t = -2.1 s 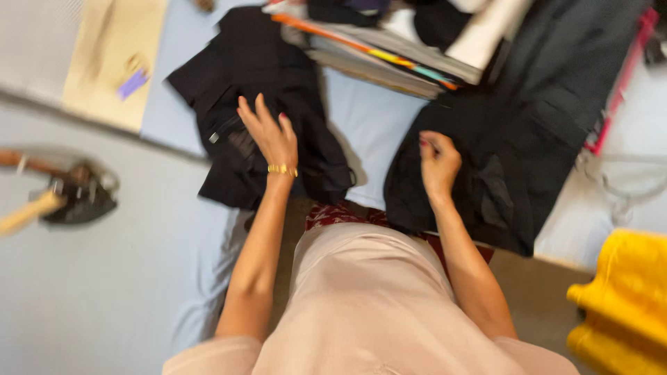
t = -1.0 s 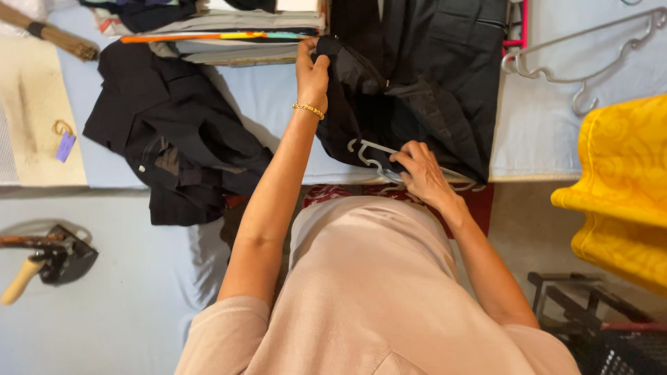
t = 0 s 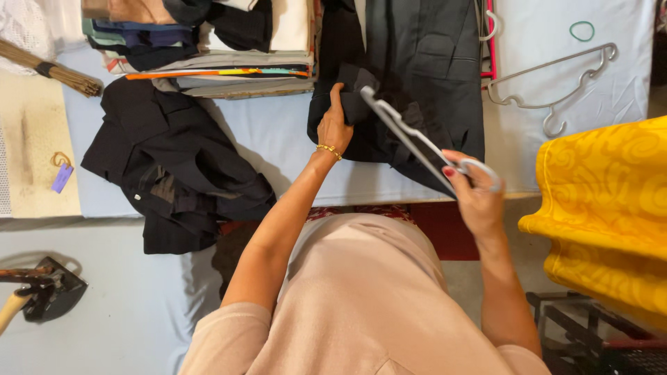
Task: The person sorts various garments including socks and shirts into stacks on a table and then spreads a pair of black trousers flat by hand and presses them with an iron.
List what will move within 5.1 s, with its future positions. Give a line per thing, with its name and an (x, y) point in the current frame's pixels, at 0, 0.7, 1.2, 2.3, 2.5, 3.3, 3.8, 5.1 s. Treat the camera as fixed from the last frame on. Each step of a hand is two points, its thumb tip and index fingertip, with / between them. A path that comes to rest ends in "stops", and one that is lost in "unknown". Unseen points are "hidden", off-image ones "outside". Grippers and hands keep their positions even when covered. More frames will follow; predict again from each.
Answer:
black trousers with zip pocket: (406, 89) (394, 89) (393, 96) (257, 207) (143, 231) (181, 152) stops
bunch of green, pink and black hangers: (489, 40) (489, 40) (489, 40) (489, 40) (489, 40) (489, 40) (461, 3) (179, 152)
grey plastic hanger: (422, 141) (454, 82) (550, 72) (557, 84) stops
grey plastic hanger: (490, 23) (490, 23) (490, 23) (490, 23) (490, 23) (538, 56) (567, 59) (567, 59)
left hand: (346, 119)/(339, 83) (378, 163)/(370, 119) (341, 140)/(307, 129) (270, 174)/(243, 154) (209, 169)/(187, 163) (313, 145)/(302, 151) (347, 168)/(334, 165) (253, 179)/(254, 173)
right hand: (449, 170)/(447, 156) (503, 96)/(499, 95) (580, 95)/(562, 87) (309, 239)/(282, 220) (330, 115)/(320, 104) (510, 102)/(514, 100) (460, 53)/(483, 24) (255, 211)/(243, 201)

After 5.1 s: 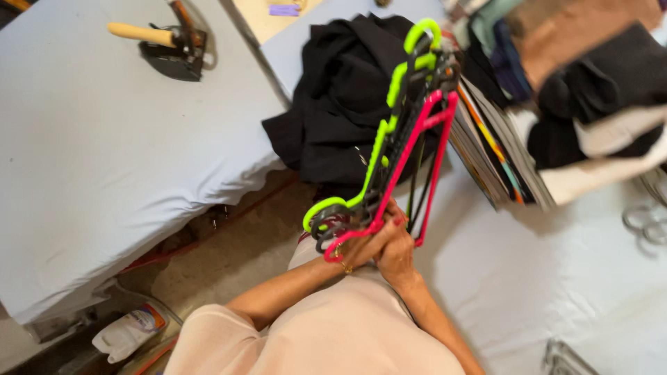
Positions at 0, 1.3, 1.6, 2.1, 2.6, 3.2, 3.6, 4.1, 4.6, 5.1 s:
plain black trousers: hidden outside outside outside outside (650, 216) (649, 225) outside (655, 262) (637, 238)
bunch of green, pink and black hangers: (401, 146) outside stops
grey plastic hanger: hidden outside outside outside (654, 267) (617, 289) (617, 307) outside (590, 374) (626, 355)
left hand: (408, 218)/(405, 207) (408, 80)/(411, 79) (504, 223)/(519, 223) (569, 225)/(595, 219) (599, 220)/(576, 186) (548, 228)/(575, 207) (571, 240)/(577, 243) (643, 336)/outside (577, 310)/(615, 311) (509, 282)/(530, 279)
right hand: (375, 229)/(378, 214) (401, 178)/(394, 172) (562, 208)/(569, 204) (608, 182)/(628, 179) (597, 254)/(605, 254) (571, 281)/(576, 292) (601, 313)/(600, 307) outside outside outside

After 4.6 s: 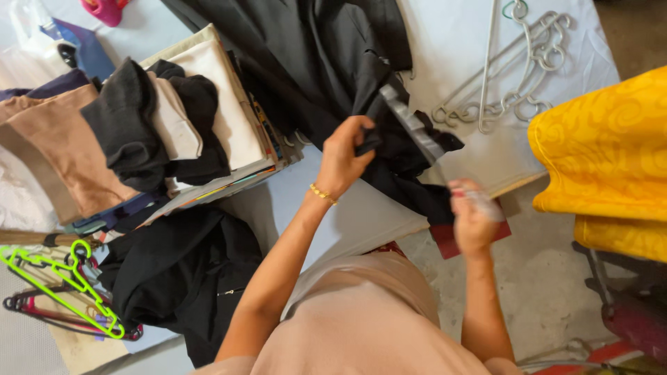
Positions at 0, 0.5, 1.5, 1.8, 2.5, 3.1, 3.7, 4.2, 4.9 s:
plain black trousers: (323, 83) (319, 67) (316, 54) (322, 57) (322, 57) (322, 57) (347, 109) (333, 199) (217, 359)
grey plastic hanger: (502, 75) (502, 75) (502, 75) (502, 75) (486, 79) (447, 100) (500, 82) stops
grey plastic hanger: (505, 57) (505, 57) (505, 57) (505, 57) (527, 84) (447, 96) (498, 79) stops
grey plastic hanger: (432, 151) (449, 71) (510, 86) (505, 88) (347, 76) (447, 106) (502, 81) stops
left hand: (369, 152)/(366, 127) (360, 178)/(358, 157) (360, 175)/(351, 157) (365, 158)/(360, 138) (359, 87)/(369, 86) (390, 118)/(386, 99) (398, 202)/(407, 173) (341, 183)/(345, 176) (123, 343)/(132, 329)
right hand: (464, 192)/(462, 184) (489, 70)/(480, 67) (510, 100)/(521, 105) (502, 97)/(501, 102) (483, 112)/(467, 114) (467, 114)/(462, 122) (414, 94)/(405, 97) (387, 240)/(370, 242) (271, 306)/(227, 302)

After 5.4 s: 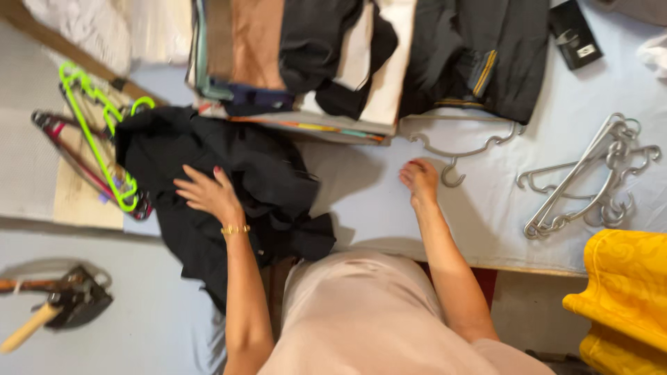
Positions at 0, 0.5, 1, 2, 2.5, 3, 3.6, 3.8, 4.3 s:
black trousers with yellow-striped waistband: (474, 57) (492, 53) (518, 153) (468, 207) (470, 189) (470, 184) (433, 165) (437, 162) (425, 165)
grey plastic hanger: (464, 141) (490, 130) (531, 240) (519, 256) (531, 254) (535, 212) (573, 173) (591, 175) (561, 199)
left hand: (216, 169)/(185, 165) (395, 152)/(394, 141) (435, 120)/(435, 125) (426, 199)/(442, 194) (448, 200)/(452, 191) (456, 189)/(447, 171) (416, 207)/(409, 195) (414, 198)/(410, 188) (415, 203)/(418, 192)
right hand: (406, 162)/(404, 159) (491, 139)/(483, 139) (599, 304)/(598, 279) (580, 292)/(567, 272) (568, 289)/(566, 270) (539, 250)/(537, 242) (580, 182)/(581, 175) (606, 189)/(610, 184) (415, 192)/(418, 163)

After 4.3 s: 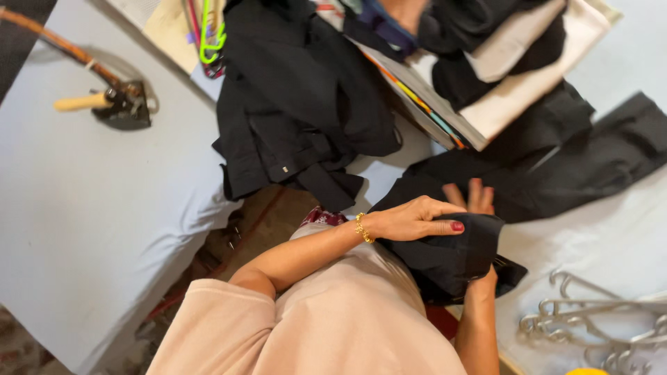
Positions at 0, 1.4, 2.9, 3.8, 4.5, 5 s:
plain black trousers: (297, 99) (300, 104) (183, 224) (110, 194) (62, 251) (91, 241)
black trousers with yellow-striped waistband: (490, 198) outside outside hidden hidden hidden
left hand: (455, 225)/(463, 217) (253, 161)/(245, 146) (96, 217)/(95, 199) (106, 250)/(119, 272) outside (104, 258)/(70, 254)
right hand: (455, 217)/(478, 193) outside (288, 113)/(272, 93) (174, 209)/(153, 171) (127, 155)/(124, 145) (102, 273)/(80, 252)

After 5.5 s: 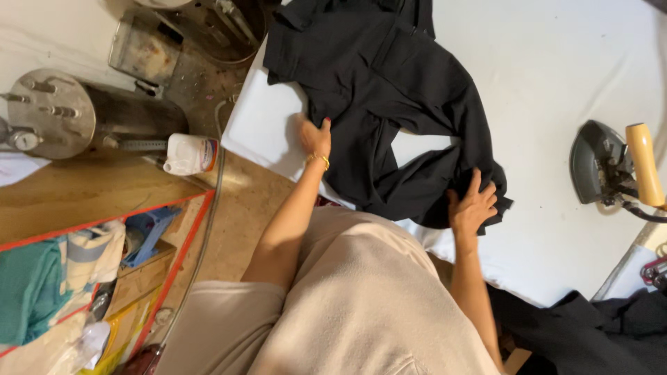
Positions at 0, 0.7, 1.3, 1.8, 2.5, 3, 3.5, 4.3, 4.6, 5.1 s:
plain black trousers: (391, 109) (409, 138) (431, 141) (480, 113) (413, 126) (507, 84) (422, 112) (450, 110) (503, 80) (442, 128)
left hand: (327, 116)/(308, 101) (348, 54)/(336, 25) (296, 99)/(284, 94) unknown
right hand: (449, 189)/(471, 170) (519, 204)/(528, 199) (599, 218)/(602, 204) (627, 218)/(629, 200) (491, 219)/(527, 220) (616, 210)/(662, 212) (518, 211)/(529, 208) (546, 237)/(558, 241) outside (618, 276)/(638, 279)

